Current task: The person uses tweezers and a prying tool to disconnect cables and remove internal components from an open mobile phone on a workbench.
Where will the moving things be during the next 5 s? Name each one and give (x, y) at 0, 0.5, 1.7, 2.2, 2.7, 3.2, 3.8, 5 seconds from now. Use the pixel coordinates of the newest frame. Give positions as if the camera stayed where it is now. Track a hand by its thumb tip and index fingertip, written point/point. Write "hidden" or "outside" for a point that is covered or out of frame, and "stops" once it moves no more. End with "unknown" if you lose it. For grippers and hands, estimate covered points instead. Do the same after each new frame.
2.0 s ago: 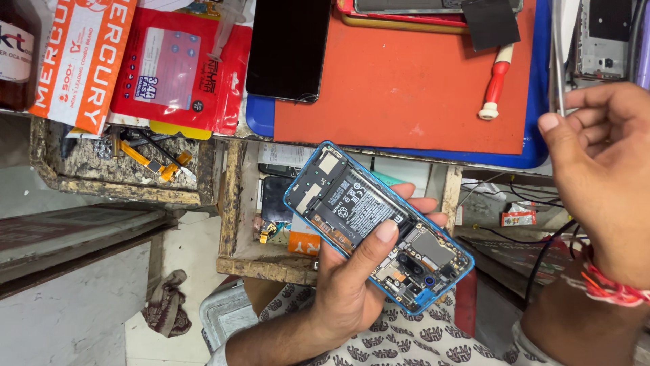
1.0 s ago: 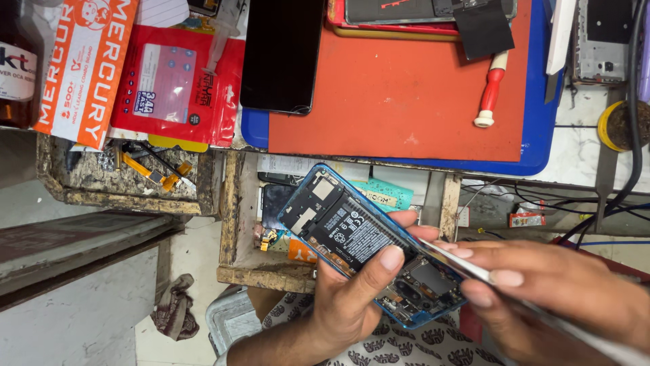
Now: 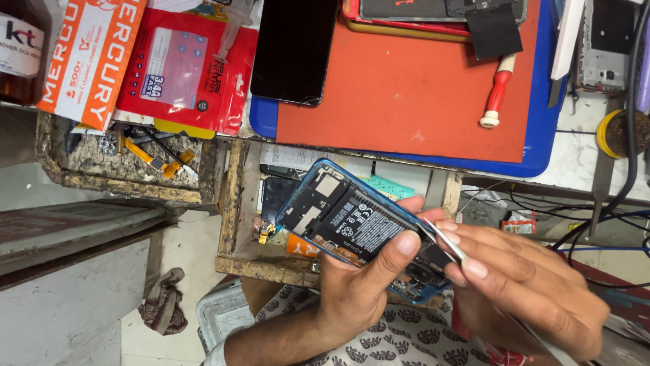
open blue smartphone: (368, 233) (368, 222) (382, 167) (379, 164) (374, 172) (375, 176) (374, 191) (377, 186)
silver tweezers: (498, 298) (498, 277) (499, 233) (536, 139) (531, 95) stops
left hand: (406, 242)/(410, 205) (400, 230)/(410, 198) (407, 174)/(409, 139) (406, 168)/(412, 140) (399, 175)/(411, 144) (401, 182)/(413, 147) (398, 199)/(412, 164) (400, 194)/(414, 160)
right hand: (441, 261)/(473, 248) (451, 243)/(480, 239) (464, 207)/(469, 198) (546, 166)/(555, 140) outside outside outside outside

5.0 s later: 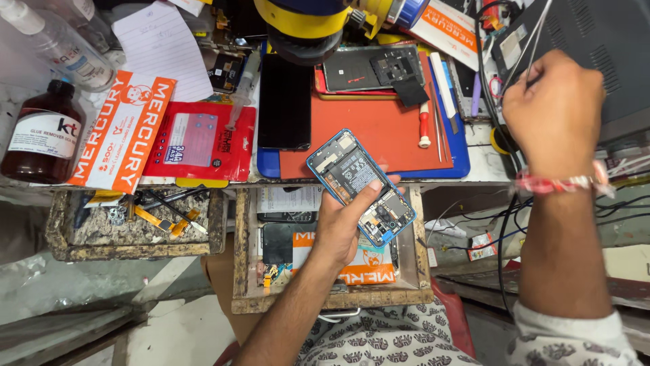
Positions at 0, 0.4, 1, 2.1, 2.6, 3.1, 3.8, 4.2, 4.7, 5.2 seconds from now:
yellow and silver tweezers: (530, 46) (461, 199) (452, 199) (446, 198) (441, 203) (436, 200) stops
right hand: (523, 85)/(528, 87) (426, 187)/(420, 179) (432, 190)/(435, 180) (411, 180)/(413, 173) (409, 189)/(413, 183) (405, 189)/(410, 182) (409, 187)/(409, 178) (402, 187)/(406, 182) (412, 185)/(410, 182) (412, 179)/(409, 176)

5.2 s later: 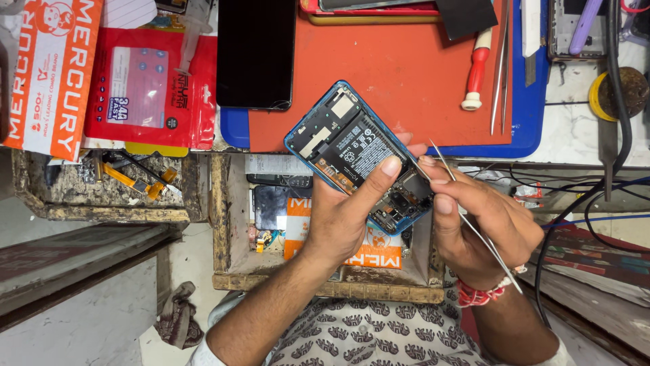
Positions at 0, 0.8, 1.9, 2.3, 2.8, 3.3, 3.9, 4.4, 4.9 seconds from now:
yellow and silver tweezers: (472, 221) (465, 210) (536, 158) (432, 192) (419, 170) (422, 178) (423, 161) (500, 121) (524, 154)
left hand: (391, 162)/(398, 133) (386, 162)/(396, 135) (386, 165)/(399, 133) (381, 165)/(390, 137) (382, 166)/(387, 156) (383, 167)/(391, 145) (386, 167)/(391, 157) (379, 169)/(400, 134) (380, 168)/(405, 131)
right hand: (442, 182)/(441, 173) (430, 184)/(435, 178) (480, 163)/(489, 155) (423, 167)/(410, 145) (412, 165)/(411, 152) (416, 178)/(417, 158) (417, 171)/(426, 147) (455, 120)/(472, 99) (462, 155)/(477, 139)

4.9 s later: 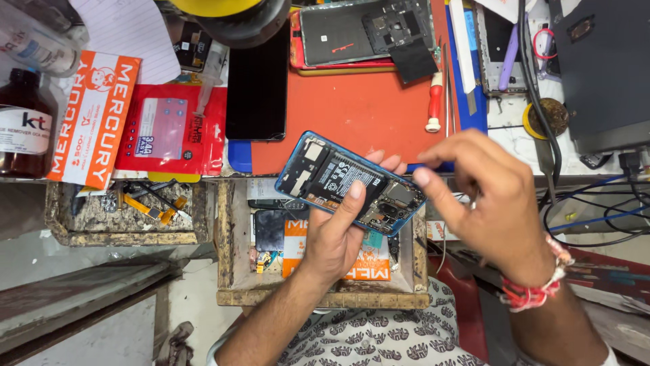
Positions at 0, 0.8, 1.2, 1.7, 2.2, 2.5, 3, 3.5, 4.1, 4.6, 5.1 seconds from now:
yellow and silver tweezers: (461, 164) (495, 203) (471, 183) (466, 157) (410, 176) (411, 186) (410, 175) (406, 194) (374, 187) (370, 182) (383, 172)
left hand: (358, 183)/(377, 155) (367, 185)/(376, 164) (365, 183)/(377, 164) (361, 180)/(370, 155) (366, 184)/(372, 159) (364, 184)/(364, 156) (363, 184)/(366, 158) (364, 187)/(367, 159) (364, 192)/(373, 168) stops
right hand: (420, 169)/(429, 156) (498, 209)/(471, 193) (435, 187)/(447, 177) (451, 162)/(444, 164) (396, 182)/(391, 165) (391, 183)/(382, 169) (390, 180)/(384, 172) (382, 174)/(386, 162) (383, 190)/(379, 168) (374, 189)/(381, 158) (382, 186)/(390, 148)

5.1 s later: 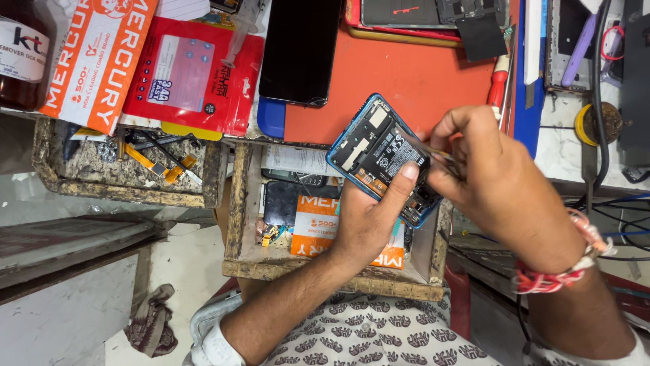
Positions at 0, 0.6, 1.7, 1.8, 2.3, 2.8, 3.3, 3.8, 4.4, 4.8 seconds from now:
yellow and silver tweezers: (437, 156) (453, 128) (438, 129) (438, 128) (443, 127) (446, 129) (448, 128) (449, 129) (456, 140) (448, 145)
left hand: (412, 168)/(418, 152) (410, 164)/(418, 139) (409, 163)/(414, 161) (407, 163)/(414, 161) (408, 161)/(415, 146) (406, 165)/(407, 143) (403, 168)/(405, 147) (403, 167)/(403, 145) (401, 164)/(401, 142) (405, 163)/(408, 140)
right hand: (430, 172)/(452, 131) (444, 156)/(444, 137) (429, 153)/(437, 142) (431, 152)/(439, 143) (436, 151)/(436, 146) (437, 153)/(440, 150) (442, 152)/(446, 151) (444, 154)/(440, 148) (439, 166)/(449, 144) (445, 159)/(450, 143)

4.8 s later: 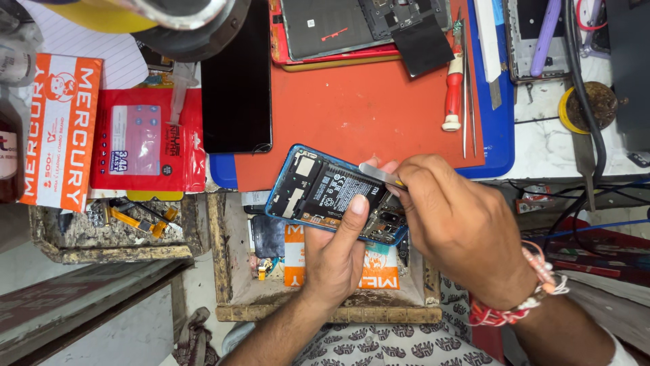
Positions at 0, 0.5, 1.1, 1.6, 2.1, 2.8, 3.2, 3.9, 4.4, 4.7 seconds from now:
open blue smartphone: (342, 195) (341, 194) (342, 195) (349, 206) (426, 250) (374, 218) (371, 227) (374, 219) (375, 164) (372, 147)
yellow and silver tweezers: (394, 181) (398, 184) (413, 184) (462, 158) (423, 149) (521, 247) (518, 254) (529, 111) stops
left hand: (361, 199)/(367, 167) (361, 200)/(369, 166) (360, 196)/(369, 163) (353, 256)/(360, 161) (310, 224)/(428, 215) (330, 220)/(384, 169) (327, 239)/(376, 177) (343, 247)/(355, 167) (332, 234)/(332, 182) (351, 228)/(314, 182)
right hand: (403, 188)/(402, 173) (411, 183)/(408, 174) (400, 190)/(410, 171) (431, 185)/(427, 164) (409, 184)/(391, 175) (582, 225)/(534, 248) (526, 263)/(512, 231) (477, 165)/(491, 138) (419, 195)/(406, 175) (407, 182)/(392, 159)

